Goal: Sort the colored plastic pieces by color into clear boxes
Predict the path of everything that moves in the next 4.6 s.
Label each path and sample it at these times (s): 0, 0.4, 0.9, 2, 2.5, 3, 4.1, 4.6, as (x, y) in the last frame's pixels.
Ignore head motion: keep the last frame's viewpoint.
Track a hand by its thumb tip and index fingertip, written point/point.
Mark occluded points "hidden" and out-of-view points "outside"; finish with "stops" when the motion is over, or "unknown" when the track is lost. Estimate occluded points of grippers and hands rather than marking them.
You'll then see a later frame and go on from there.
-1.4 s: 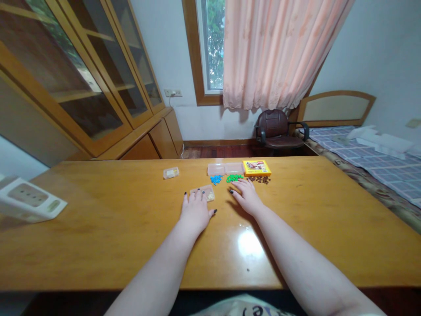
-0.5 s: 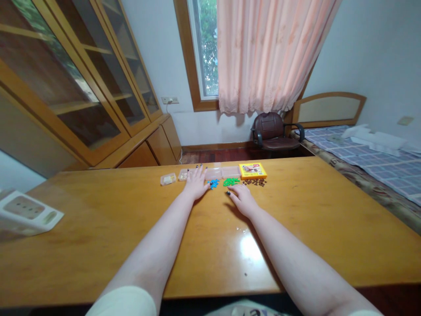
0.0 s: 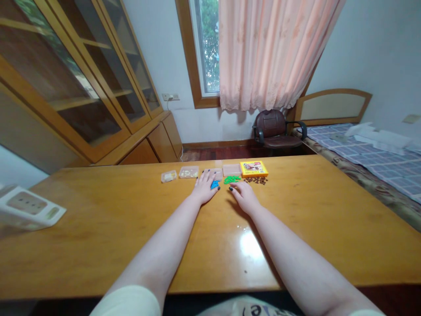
clear hinged plastic box: (212, 174) (213, 186) (224, 201) (227, 192) (224, 195) (219, 193) stops
pile of blue plastic pieces: (215, 184) (216, 197) (230, 214) (231, 220) (225, 221) stops
left hand: (218, 188)/(215, 174) (218, 201)/(215, 186) (234, 222)/(224, 200) (235, 234)/(240, 214) (217, 191)/(212, 179) (222, 196)/(215, 183) stops
right hand: (231, 189)/(229, 186) (230, 191)/(227, 186) (229, 202)/(223, 191) (230, 198)/(228, 183) (226, 200)/(224, 186) (228, 198)/(220, 190) stops

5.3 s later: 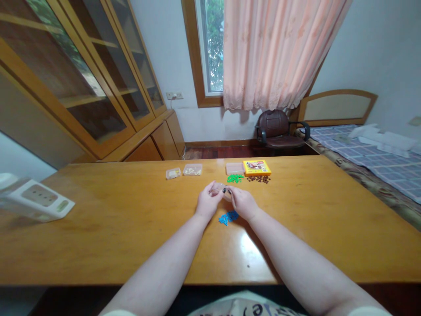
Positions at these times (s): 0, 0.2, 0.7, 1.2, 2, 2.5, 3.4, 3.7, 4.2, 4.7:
clear hinged plastic box: (222, 191) (222, 191) (223, 192) (227, 194) (235, 199) (226, 190) stops
left hand: (225, 191)/(215, 181) (223, 189)/(213, 180) (225, 192)/(218, 183) (226, 194)/(219, 183) (223, 205)/(223, 202) (221, 199)/(219, 199) (245, 238)/(244, 213) (235, 238)/(242, 214) (224, 240)/(230, 216) (228, 234)/(233, 211)
right hand: (230, 194)/(224, 188) (229, 194)/(224, 188) (229, 195)/(221, 186) (235, 190)/(228, 185) (243, 179)/(238, 181) (241, 182)/(240, 183) (242, 183)/(241, 189) (242, 182)/(241, 189) (235, 187)/(237, 194) (231, 195)/(234, 200)

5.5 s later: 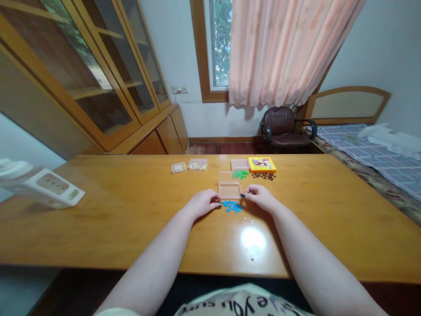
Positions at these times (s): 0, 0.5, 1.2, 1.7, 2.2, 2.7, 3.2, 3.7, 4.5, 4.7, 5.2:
left hand: (220, 206)/(220, 203) (219, 205)/(219, 206) (221, 200)/(221, 199) (221, 204)/(222, 205) (220, 204)/(222, 203) (221, 204)/(220, 205) (222, 197)/(222, 198) (222, 198)/(223, 198) (220, 204)/(226, 204) (220, 204)/(224, 205) (227, 203)/(227, 202)
right hand: (243, 196)/(247, 199) (244, 210)/(241, 207) (244, 204)/(244, 207) (243, 205)/(242, 206) (239, 192)/(239, 192) (243, 205)/(237, 205) (242, 204)/(240, 204) (242, 202)/(242, 204) (241, 205)/(236, 205) (241, 204)/(237, 205) (239, 197)/(238, 199)

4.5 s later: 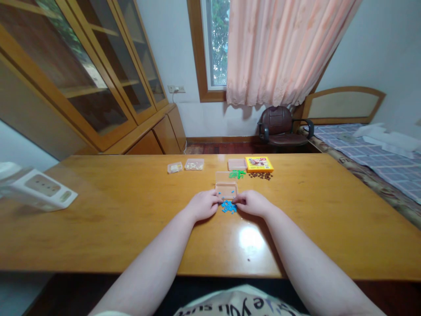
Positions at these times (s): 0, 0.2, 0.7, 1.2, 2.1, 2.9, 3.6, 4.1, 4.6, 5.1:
left hand: (217, 204)/(223, 204) (217, 204)/(221, 205) (224, 203)/(224, 202) (222, 201)/(221, 202) (226, 204)/(227, 203) (222, 204)/(222, 204) (219, 195)/(220, 194) (217, 204)/(215, 204) (216, 203)/(215, 204) (218, 194)/(220, 192)
right hand: (239, 205)/(233, 205) (238, 204)/(235, 205) (237, 197)/(235, 199) (236, 204)/(229, 204) (236, 203)/(235, 205) (239, 191)/(236, 190) (237, 207)/(235, 207) (238, 206)/(236, 208) (239, 191)/(235, 188) (236, 202)/(231, 202)

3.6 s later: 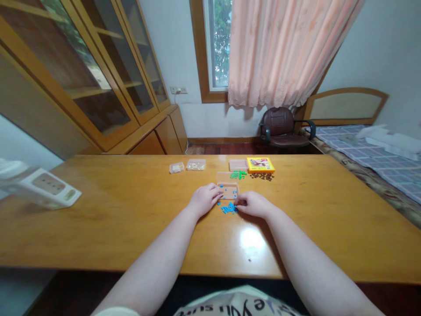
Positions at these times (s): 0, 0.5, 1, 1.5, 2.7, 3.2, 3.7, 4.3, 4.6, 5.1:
left hand: (220, 196)/(222, 194) (218, 204)/(216, 204) (217, 204)/(216, 204) (220, 194)/(222, 192) (221, 206)/(220, 207) (222, 205)/(223, 204) (222, 206)/(221, 207) (222, 198)/(225, 194) (232, 209)/(233, 207) (233, 210)/(234, 206)
right hand: (238, 208)/(236, 208) (239, 206)/(237, 208) (240, 191)/(236, 188) (237, 203)/(232, 202) (238, 204)/(237, 205) stops

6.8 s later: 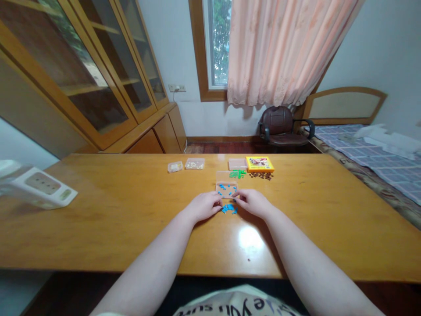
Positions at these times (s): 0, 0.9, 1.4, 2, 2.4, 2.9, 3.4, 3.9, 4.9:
left hand: (220, 207)/(222, 207) (222, 208)/(222, 208) (223, 210)/(225, 208) (221, 201)/(223, 201) (220, 198)/(222, 197) (222, 204)/(222, 205) (220, 195)/(220, 195) (225, 207)/(225, 207) (224, 201)/(223, 201)
right hand: (236, 201)/(233, 198) (233, 202)/(232, 204) (237, 205)/(234, 207) (230, 211)/(228, 213) (230, 209)/(230, 210) (233, 202)/(231, 203) (230, 209)/(226, 209) (231, 209)/(228, 209) (230, 207)/(229, 208)

